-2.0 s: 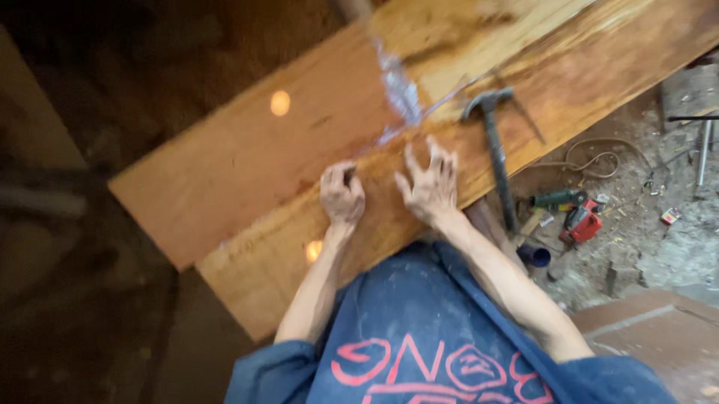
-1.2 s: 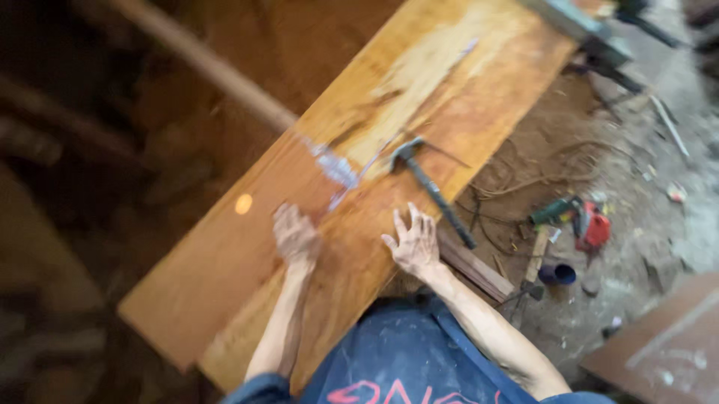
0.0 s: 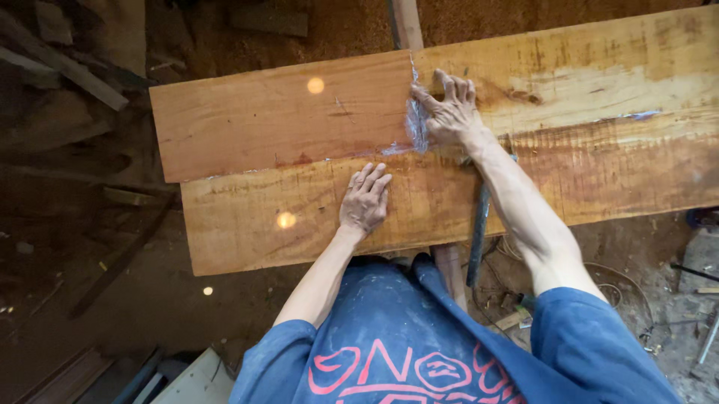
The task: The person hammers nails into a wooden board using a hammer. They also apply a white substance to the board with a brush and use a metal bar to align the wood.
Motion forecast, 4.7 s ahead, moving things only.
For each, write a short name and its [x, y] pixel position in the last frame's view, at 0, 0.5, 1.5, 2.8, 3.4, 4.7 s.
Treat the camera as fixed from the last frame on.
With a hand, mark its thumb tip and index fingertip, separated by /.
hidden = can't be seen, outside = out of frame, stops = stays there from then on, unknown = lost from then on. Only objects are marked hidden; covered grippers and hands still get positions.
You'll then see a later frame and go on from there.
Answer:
thin rusty metal rod: [509, 145] [509, 145] [509, 145] [509, 145] [509, 145] [528, 178]
left hand: [385, 189]/[388, 175] [386, 189]/[387, 174] [363, 196]/[369, 186] [322, 189]/[319, 179] [332, 124]/[345, 107] [393, 186]/[398, 168]
right hand: [434, 119]/[415, 88] [446, 108]/[428, 78] [410, 175]/[417, 138] [382, 197]/[404, 174] [390, 211]/[427, 197] [494, 210]/[520, 202]

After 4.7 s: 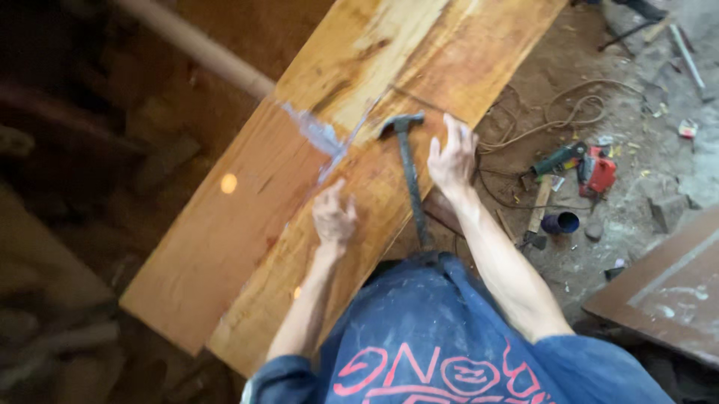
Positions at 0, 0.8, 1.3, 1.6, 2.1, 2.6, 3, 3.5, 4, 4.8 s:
claw hammer with dark handle: [410, 174] [467, 191] [547, 212] [524, 225] [449, 189] [424, 231] [409, 284] [389, 391] [332, 398] [285, 329]
left hand: [351, 198]/[341, 183] [466, 224]/[452, 189] [555, 258]/[546, 244] [486, 246]/[485, 241] [446, 255]/[448, 247] [378, 264]/[380, 259] [372, 288]/[374, 282] [346, 383]/[350, 374] [243, 395]/[247, 383] [260, 373]/[257, 330]
right hand: [434, 144]/[444, 122] [474, 201]/[470, 192] [534, 216]/[541, 198] [508, 228]/[514, 211] [436, 192]/[445, 163] [417, 243]/[428, 235] [403, 293]/[414, 293] [386, 388]/[400, 389] [336, 395]/[348, 390] [310, 326]/[346, 325]

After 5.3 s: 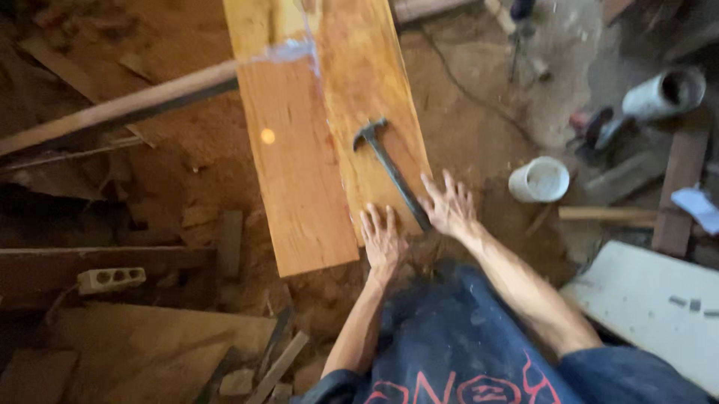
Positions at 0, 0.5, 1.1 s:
left hand: [407, 234]/[388, 207] [400, 236]/[381, 212] [434, 202]/[415, 197]
right hand: [422, 202]/[424, 176] [422, 216]/[422, 194] [507, 199]/[505, 192]

